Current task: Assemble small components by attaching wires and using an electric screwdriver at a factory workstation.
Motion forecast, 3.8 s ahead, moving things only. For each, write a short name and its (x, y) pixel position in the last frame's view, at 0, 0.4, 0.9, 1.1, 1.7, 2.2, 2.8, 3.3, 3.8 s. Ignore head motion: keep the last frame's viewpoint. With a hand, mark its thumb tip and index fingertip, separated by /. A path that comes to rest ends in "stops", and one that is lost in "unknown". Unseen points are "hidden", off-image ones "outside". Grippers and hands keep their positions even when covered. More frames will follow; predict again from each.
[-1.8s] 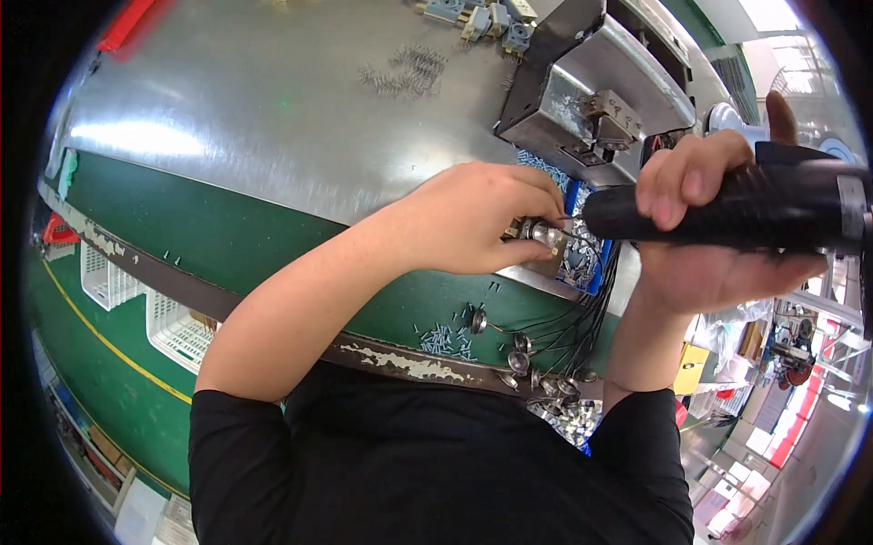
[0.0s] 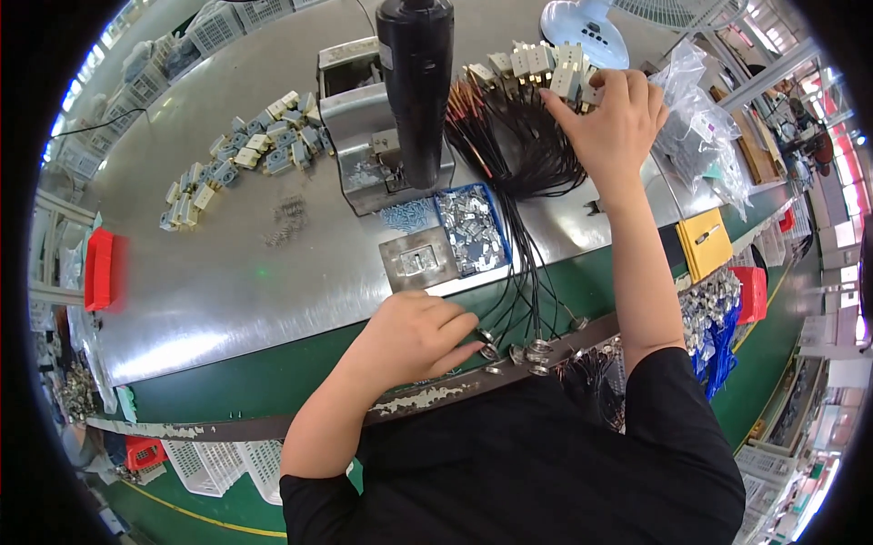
round metal cap with black lead: (540, 349) (541, 349) (552, 348) (503, 352) (354, 265) (389, 269) (429, 279) (420, 284) (406, 259)
left hand: (473, 344)/(469, 323) (472, 345)/(470, 330) (486, 351)/(487, 327) (507, 364)/(510, 300) (346, 244)/(360, 262) (402, 265)/(410, 257) (423, 286)/(443, 256) (442, 315)/(406, 279) (397, 262)/(393, 253)
right hand: (547, 96)/(589, 92) (534, 246)/(551, 246) (525, 271)/(519, 252) (497, 274)/(508, 248) (403, 268)/(399, 255) (437, 262)/(428, 251) (451, 270)/(449, 260) (438, 276)/(443, 267) (435, 267)/(415, 247)

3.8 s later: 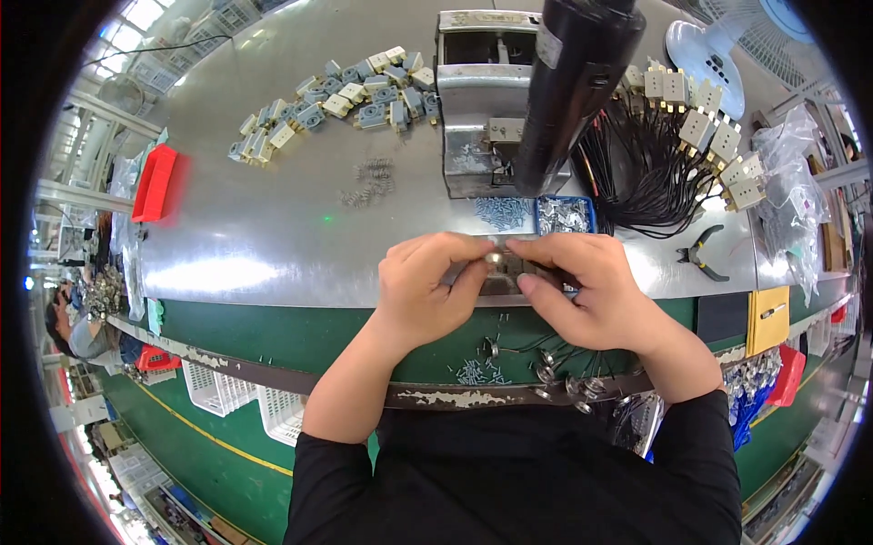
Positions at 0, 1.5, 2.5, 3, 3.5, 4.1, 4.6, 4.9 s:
round metal cap with black lead: (496, 262) (500, 274) (546, 267) (520, 277) (529, 265) (571, 216) (595, 245) (563, 257)
cream and grey thermostat housing: hidden hidden (253, 141) (297, 164) (407, 235) (502, 263) stops
left hand: (483, 258)/(482, 249) (506, 279)/(517, 297) (287, 155)/(274, 132) (300, 172)/(291, 153) (379, 220)/(409, 200) (506, 285)/(503, 250) (502, 276)/(505, 257) (359, 213)/(357, 195)
right hand: (525, 280)/(510, 253) (535, 277)/(496, 253) (581, 271)/(576, 250) (581, 279)/(578, 266) (586, 254)/(585, 239) (584, 238)/(587, 225) (597, 244)/(588, 237) (602, 268)/(586, 257)

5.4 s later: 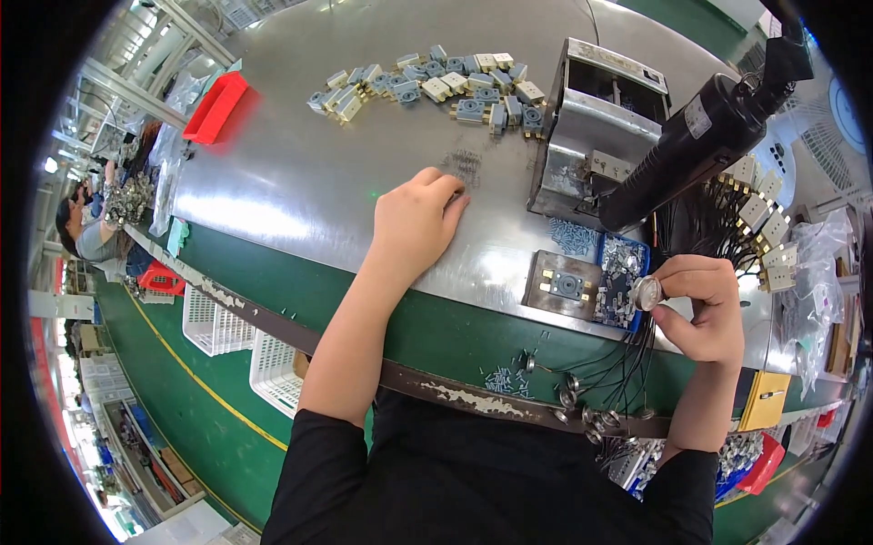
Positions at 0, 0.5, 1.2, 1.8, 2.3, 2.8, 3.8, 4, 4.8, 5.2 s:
round metal cap with black lead: (647, 292) (640, 294) (620, 273) (606, 284) (622, 281) (644, 273) (607, 271) (603, 273) (579, 278) (570, 266)
small coil spring: (461, 192) (491, 209) (580, 264) (588, 290) (600, 294) (519, 228) hidden hidden hidden hidden
left hand: (463, 200)/(456, 191) (487, 212)/(495, 202) (563, 259)/(576, 258) (574, 290)/(585, 274) (598, 309)/(596, 286) (521, 238)/(520, 220) (566, 295)/(565, 274) (568, 298)/(570, 278) (563, 302)/(577, 260) (573, 287)/(582, 243)
right hand: (658, 313)/(660, 300) (656, 320)/(654, 302) (598, 305)/(618, 271) (611, 295)/(616, 284) (611, 289)/(614, 289) (648, 298)/(644, 290) (633, 277)/(628, 265) (631, 279)/(625, 267) (614, 284)/(610, 274) (603, 277)/(601, 263)

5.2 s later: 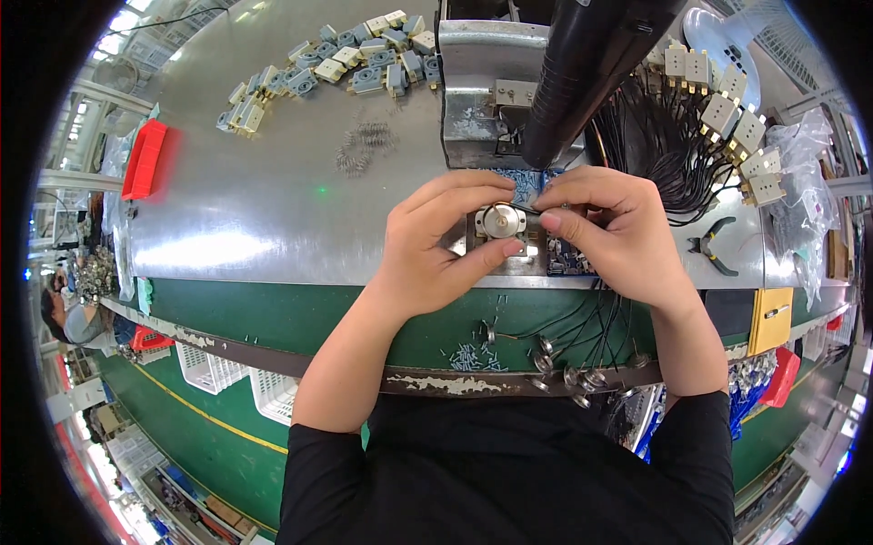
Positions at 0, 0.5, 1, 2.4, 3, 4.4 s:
black electric screwdriver: (589, 68) (589, 68) (589, 68) (589, 68) (589, 68) (625, 8)
round metal cap with black lead: (501, 222) (506, 235) (512, 244) stops
left hand: (512, 245)/(508, 193) (510, 257)/(511, 218) (514, 263)/(519, 227) (519, 263)/(517, 229) (520, 261)/(511, 225) (516, 265)/(529, 234)
right hand: (544, 225)/(539, 209) (554, 230)/(541, 218) (558, 246)/(543, 235) (552, 238)/(541, 229) (539, 232)/(532, 210) (761, 20)/outside

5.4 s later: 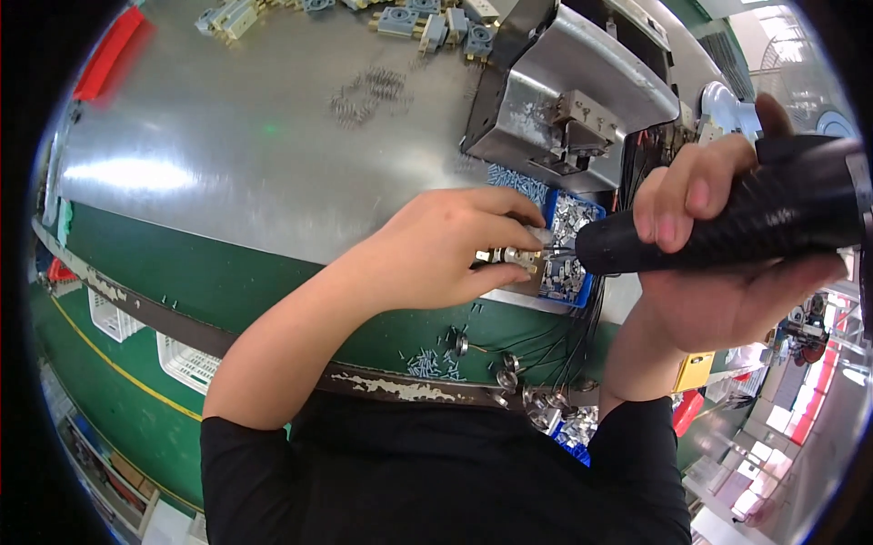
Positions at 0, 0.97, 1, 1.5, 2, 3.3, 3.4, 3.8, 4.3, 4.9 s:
black electric screwdriver: (730, 215) (706, 263) (707, 267) (755, 230) (744, 103) (688, 205) (683, 205) (676, 226) (664, 252) (722, 148)
left hand: (512, 272)/(532, 248) (514, 274)/(529, 247) (514, 273)/(530, 247) (514, 276)/(532, 249) (507, 277)/(529, 251) (521, 277)/(524, 251) (522, 278)/(520, 250) (529, 280)/(516, 251) (525, 278)/(517, 253) (513, 270)/(534, 243)
right hand: (844, 290)/(746, 82) (765, 389)/(713, 174) (763, 392)/(714, 180) (837, 358)/(800, 95) (848, 173)/(736, 27) (830, 338)/(700, 53) (808, 350)/(683, 52) (791, 370)/(678, 63) (749, 412)/(668, 140) (824, 209)/(703, 49)

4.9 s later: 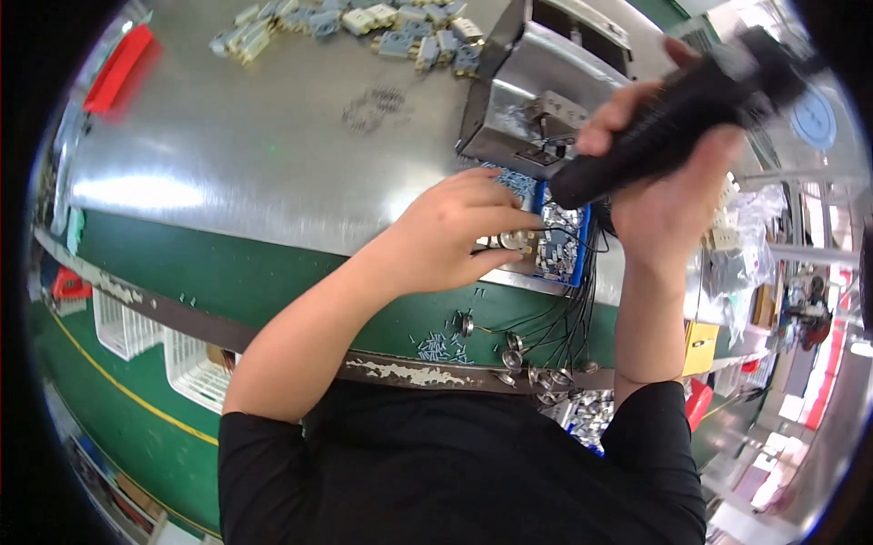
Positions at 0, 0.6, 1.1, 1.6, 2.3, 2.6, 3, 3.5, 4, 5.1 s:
black electric screwdriver: (675, 120) (627, 93) stops
round metal cap with black lead: (511, 240) (508, 263) (523, 252) hidden hidden hidden hidden hidden hidden hidden
cream and grey thermostat housing: (503, 241) (497, 265) (511, 255) (720, 224) stops
round metal cap with black lead: hidden hidden hidden (568, 380) (572, 380) (615, 384) (547, 254) (461, 217) (516, 215) (544, 311)
left hand: (511, 252)/(527, 225) (507, 275)/(516, 253) (522, 270)/(519, 245) (517, 345)/(526, 324) (514, 350)/(525, 335) (516, 351)/(526, 338) (546, 347)/(569, 253) (466, 243)/(445, 235) (501, 235)/(503, 216) (526, 338)/(536, 316)
right hand: (752, 134)/(649, 41) (557, 277)/(554, 224) (532, 270)/(540, 238) (704, 192)/(719, 230) (575, 300)/(591, 313) (599, 287)/(592, 309) (563, 274)/(579, 266) (495, 261)/(499, 242) (546, 256)/(547, 235) (546, 321)/(561, 296)

